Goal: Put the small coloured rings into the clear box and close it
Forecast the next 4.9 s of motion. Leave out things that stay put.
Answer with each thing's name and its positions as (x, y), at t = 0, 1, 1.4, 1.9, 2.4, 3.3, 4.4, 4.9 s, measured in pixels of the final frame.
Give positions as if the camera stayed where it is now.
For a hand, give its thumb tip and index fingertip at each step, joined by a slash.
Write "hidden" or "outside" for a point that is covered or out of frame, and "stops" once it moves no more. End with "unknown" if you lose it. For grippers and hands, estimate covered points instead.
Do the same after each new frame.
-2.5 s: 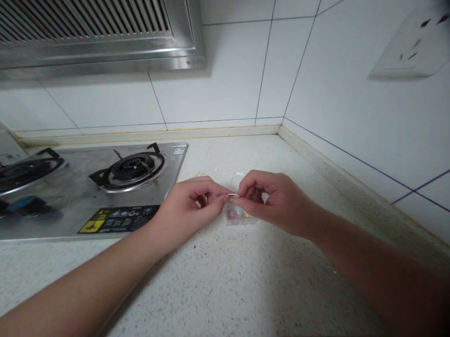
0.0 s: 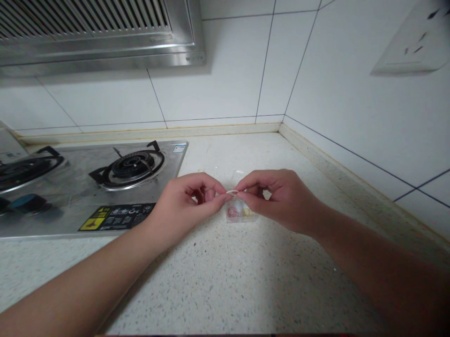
left hand: (228, 197)/(224, 198) (225, 197)/(228, 197) (225, 197)/(228, 199) (225, 196)/(228, 197) (225, 195)/(228, 195) (213, 191)/(215, 192) (195, 176)/(199, 175) (194, 176)/(197, 177)

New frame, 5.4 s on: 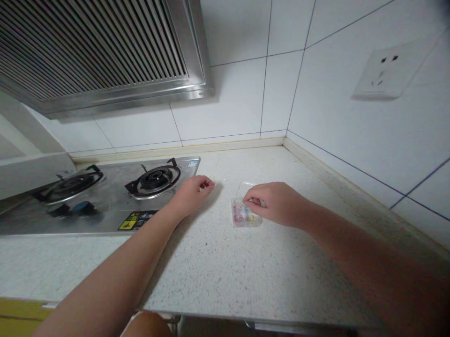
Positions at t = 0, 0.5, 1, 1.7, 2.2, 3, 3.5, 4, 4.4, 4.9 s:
small yellow ring: (214, 183) (233, 191) (237, 196) (239, 194) (238, 195) (241, 202) (242, 203) (240, 201) stops
left hand: (214, 186)/(214, 188) (232, 191)/(231, 194) (236, 194)/(236, 201) (237, 195)/(234, 202) (235, 197)/(234, 199) (235, 207)/(237, 208) (235, 206)/(237, 207) (232, 203)/(234, 205) (235, 206)/(234, 210) (233, 205)/(232, 209)
right hand: (250, 203)/(247, 205) (242, 200)/(240, 197) (241, 197)/(241, 200) (244, 196)/(247, 200) (244, 192)/(248, 204) (242, 197)/(247, 207) (243, 199)/(246, 205) (243, 200)/(247, 206) (242, 203)/(246, 209) (242, 205)/(244, 209)

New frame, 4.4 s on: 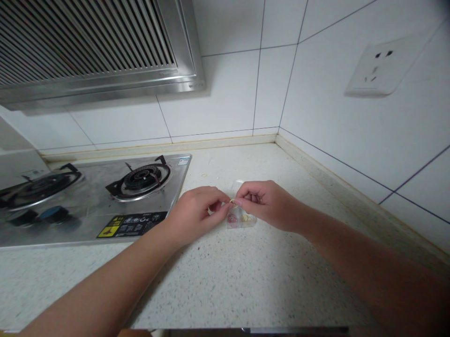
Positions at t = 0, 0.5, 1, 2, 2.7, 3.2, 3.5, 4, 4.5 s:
small yellow ring: (233, 201) (232, 202) (233, 199) (234, 196) (236, 196) (235, 196) (237, 198) (242, 200) hidden
left hand: (228, 207)/(228, 211) (227, 205)/(226, 210) (226, 203)/(228, 205) (229, 196)/(229, 200) (232, 198)/(231, 204) (232, 199)/(232, 203) (233, 200)/(233, 204) (225, 196)/(226, 203) (216, 191)/(215, 197)
right hand: (236, 203)/(240, 209) (236, 205)/(238, 209) (237, 203)/(240, 208) (235, 197)/(238, 202) (239, 196)/(242, 200) (239, 196)/(242, 201) (239, 198)/(241, 201) (247, 200)/(249, 202) (250, 206)/(253, 210)

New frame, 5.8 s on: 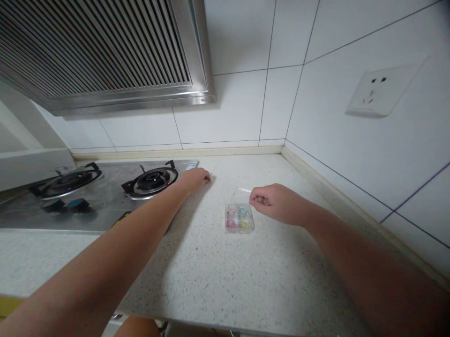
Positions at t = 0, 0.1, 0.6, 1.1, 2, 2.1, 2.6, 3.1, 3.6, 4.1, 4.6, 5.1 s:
small yellow ring: (210, 180) (209, 181) (220, 182) (229, 193) (238, 202) stops
left hand: (210, 183)/(207, 180) (210, 183)/(207, 181) (217, 184)/(217, 185) (227, 191)/(226, 194) (239, 203)/(236, 207) (238, 202)/(237, 206) (238, 199)/(236, 204) (240, 202)/(238, 205) (239, 203)/(238, 206) (241, 201)/(239, 215) stops
right hand: (254, 204)/(254, 208) (254, 204)/(254, 207) (253, 205)/(253, 208) (245, 204)/(242, 202) (242, 205)/(244, 207) (242, 205)/(244, 206) (245, 205)/(245, 206) (243, 206)/(243, 209) (243, 204)/(244, 206) stops

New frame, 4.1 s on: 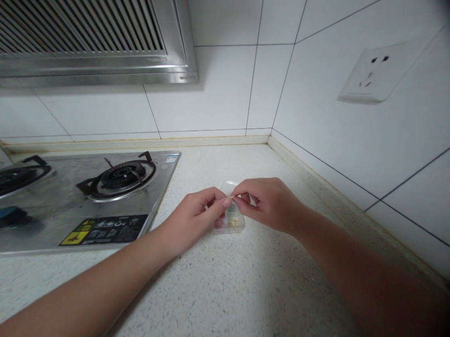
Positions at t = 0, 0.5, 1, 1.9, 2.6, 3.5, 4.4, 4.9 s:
right hand: (237, 199)/(236, 200) (237, 201)/(237, 204) (237, 201)/(236, 204) (233, 209)/(223, 194) (233, 202)/(230, 199) (231, 209)/(230, 199) (232, 204)/(234, 199) (233, 201)/(233, 199)

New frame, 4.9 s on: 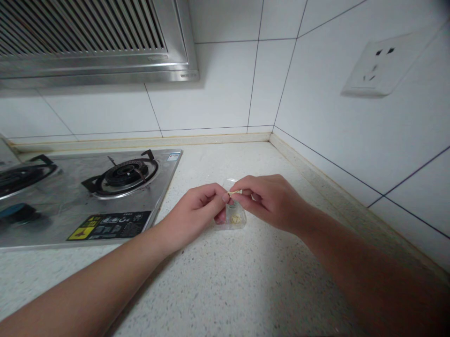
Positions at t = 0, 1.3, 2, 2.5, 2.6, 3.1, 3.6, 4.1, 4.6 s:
small yellow ring: (236, 192) (234, 198) (234, 220) hidden hidden hidden hidden hidden hidden
clear plastic box with hinged lid: (231, 215) (231, 215) (231, 215) (231, 215) (231, 215) (229, 212) (228, 211) (222, 213) (220, 214)
left hand: (232, 196)/(230, 210) (222, 193)/(219, 206) (222, 198)/(221, 209) (222, 197)/(220, 208) (218, 194)/(217, 205) (209, 186)/(209, 195) (212, 189)/(211, 197) (220, 179)/(223, 179) (225, 200)/(217, 169)
right hand: (234, 197)/(234, 195) (236, 195)/(249, 206) (236, 217)/(250, 219) (242, 195)/(241, 196) (246, 187)/(242, 182) (240, 196)/(239, 178) (242, 189)/(240, 174) (243, 178)/(244, 175) (244, 184)/(242, 182)

